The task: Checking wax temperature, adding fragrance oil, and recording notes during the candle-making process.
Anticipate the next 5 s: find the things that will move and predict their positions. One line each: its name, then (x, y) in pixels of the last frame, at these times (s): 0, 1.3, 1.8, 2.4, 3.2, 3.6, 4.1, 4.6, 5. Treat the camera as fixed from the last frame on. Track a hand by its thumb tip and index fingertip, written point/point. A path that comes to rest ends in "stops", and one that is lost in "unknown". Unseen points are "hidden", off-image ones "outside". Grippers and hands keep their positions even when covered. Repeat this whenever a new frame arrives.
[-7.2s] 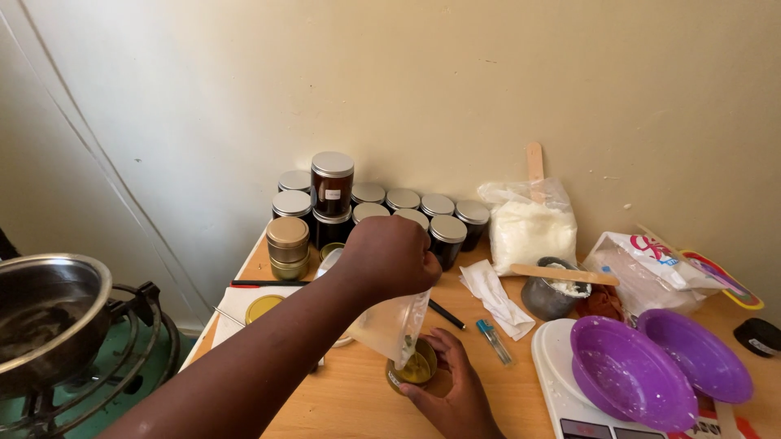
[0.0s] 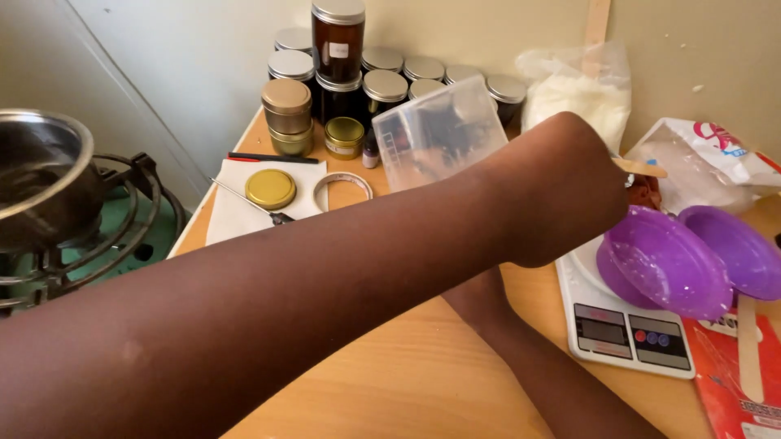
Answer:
clear plastic measuring jug: (442, 137) (399, 140) (391, 220) (384, 219) (375, 212) (364, 192) (359, 190) (366, 201) (365, 213)
small gold tin with label: hidden (441, 257) (436, 247) (428, 247) (431, 242) (426, 242) (425, 237) (429, 236) (434, 236)
left hand: (554, 207)/(552, 222) (497, 198)/(494, 196) (423, 144)/(403, 158) (396, 147)/(373, 169) (368, 143)/(356, 168) (336, 128)/(330, 157) (311, 136)/(276, 143) (299, 150)/(262, 164) (297, 164)/(262, 183)

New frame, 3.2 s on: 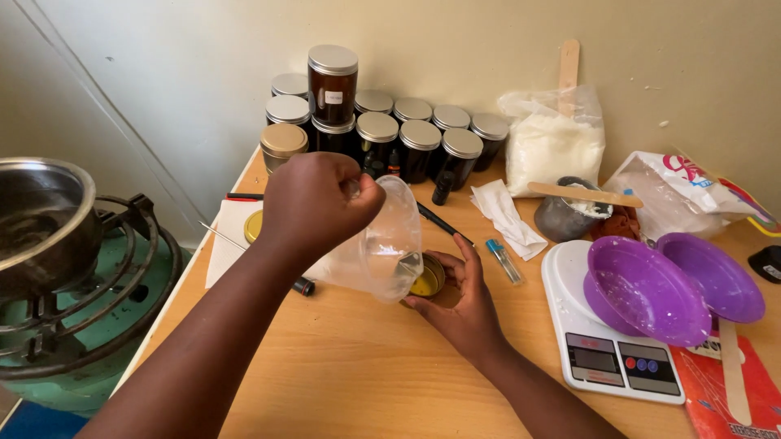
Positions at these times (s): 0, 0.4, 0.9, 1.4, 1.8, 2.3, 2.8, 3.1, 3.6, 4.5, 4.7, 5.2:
clear plastic measuring jug: (370, 246) (359, 228) (355, 227) (360, 238) (359, 248) (350, 239) (347, 201) (341, 187) (382, 162) (515, 159) (504, 158) (497, 183)
crumpled white tissue: (508, 218) (508, 218) (508, 218) (508, 218) (508, 218) (508, 218) (508, 218) (498, 203) (494, 216) (513, 269) (500, 248) (518, 306)
clear lighter with blue top: (504, 261) (504, 261) (504, 261) (504, 261) (504, 261) (504, 261) (504, 261) (504, 261) (504, 261) (493, 296) (495, 296) (484, 327)
left hand: (362, 182)/(351, 205) (332, 168)/(326, 194) (309, 176)/(276, 185) (297, 190)/(262, 204) (295, 202)/(261, 222) (281, 197)/(251, 220) (257, 190)/(232, 218) (247, 177)/(251, 193) (294, 148)/(307, 162) (499, 169)/(502, 187) (490, 171)/(494, 187) (497, 197)/(501, 216)
right hand: (410, 304)/(460, 235) (411, 304)/(461, 236) (411, 302)/(456, 236) (410, 303)/(456, 236) (410, 303)/(457, 237) (412, 301)/(456, 237) (457, 267)/(462, 234) (496, 231)/(498, 211) (496, 250)/(483, 233) (510, 244)/(509, 231) (487, 255)/(474, 238) (498, 296)/(503, 314)

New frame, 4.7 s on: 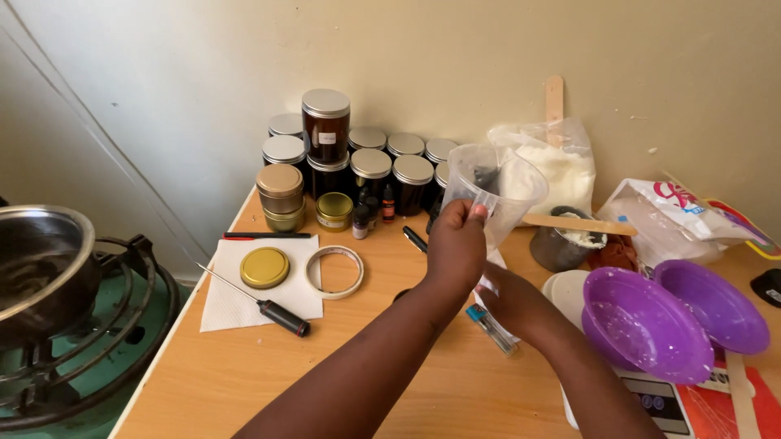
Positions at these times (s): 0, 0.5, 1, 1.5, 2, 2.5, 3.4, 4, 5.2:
clear plastic measuring jug: (493, 193) (487, 217) (508, 233) stops
gold tin lid: (265, 267) (265, 267) (265, 267) (265, 267) (265, 267) (275, 265) (383, 303) (381, 305) (418, 311)
crumpled white tissue: (492, 283) (511, 342) (505, 351) (503, 350) (512, 384) stops
clear lighter with blue top: (492, 329) (477, 368) stops
left hand: (479, 207)/(483, 222) (488, 232)/(491, 251) (560, 278)/(544, 283) (400, 262)/(399, 251) (284, 269)/(292, 260) (282, 279)/(251, 246) (387, 338)/(331, 241) (317, 283)/(327, 249) (323, 282)/(376, 278)
right hand: (482, 287)/(469, 270) (494, 329)/(500, 348) (503, 362)/(496, 365) (470, 334)/(468, 332) (420, 269)/(414, 270) (352, 251)/(347, 249) (391, 302)/(379, 268) (395, 296)/(379, 278) (421, 338)/(398, 288)

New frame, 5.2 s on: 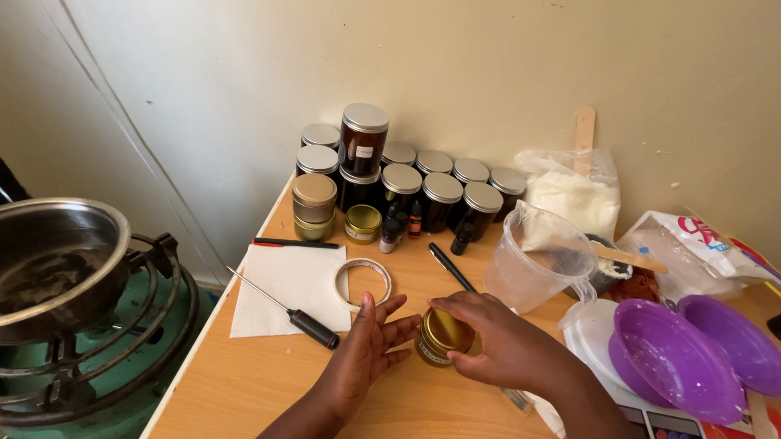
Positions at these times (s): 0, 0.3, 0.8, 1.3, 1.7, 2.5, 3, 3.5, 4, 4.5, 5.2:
small gold tin with label: (437, 346) (437, 346) (438, 344) (438, 343) (442, 343) (440, 344) (440, 342) (438, 343) (436, 341) (435, 341) (431, 314)
gold tin lid: (447, 329) (447, 330) (446, 330) (446, 330) (447, 331) (444, 330) (444, 329) (442, 330) (440, 330) (441, 331) (438, 305)
roll of tape: (362, 284) (362, 284) (362, 284) (362, 284) (362, 284) (362, 284) (364, 282) (367, 304) stops
left hand: (361, 295)/(407, 294) (363, 295)/(407, 295) (371, 298)/(410, 297) (391, 311)/(413, 299) (427, 347)/(419, 299) (413, 328)/(417, 306) (372, 327)/(373, 293) (379, 321)/(361, 338) (393, 324)/(372, 351) (419, 350)/(407, 367) (423, 352)/(404, 371)
right hand: (453, 358)/(430, 305) (451, 359)/(431, 307) (450, 360)/(430, 309) (453, 359)/(428, 310) (433, 358)/(425, 323) (450, 359)/(426, 311) (444, 364)/(430, 298) (436, 368)/(424, 295) (439, 369)/(421, 304) (436, 362)/(424, 313) (436, 341)/(421, 289)

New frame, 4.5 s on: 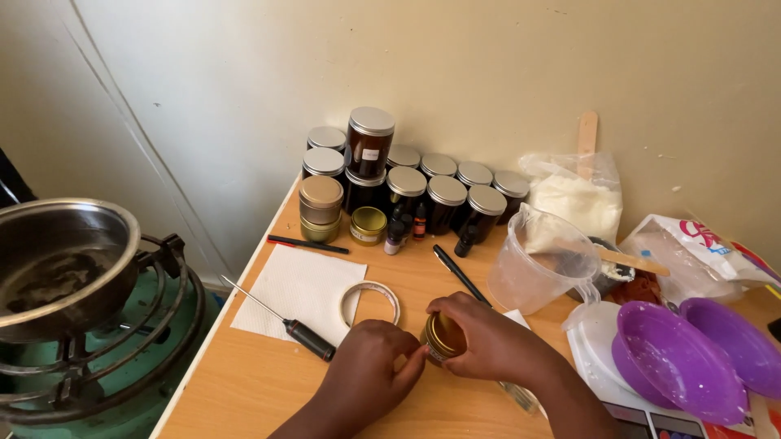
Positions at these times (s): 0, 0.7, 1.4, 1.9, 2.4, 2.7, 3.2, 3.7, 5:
small gold tin with label: (441, 341) (437, 315) (422, 267) (419, 260) (419, 258) (414, 265) stops
gold tin lid: (445, 332) (442, 306) (426, 260) (423, 252) (423, 250) (423, 255) hidden hidden hidden
right hand: (441, 363)/(429, 315) (441, 342)/(426, 290) (426, 290)/(411, 252) (422, 278)/(409, 244) (422, 281)/(410, 233) (393, 226)/(398, 211) (350, 236)/(372, 222) (354, 238)/(368, 214) (358, 246)/(359, 213)

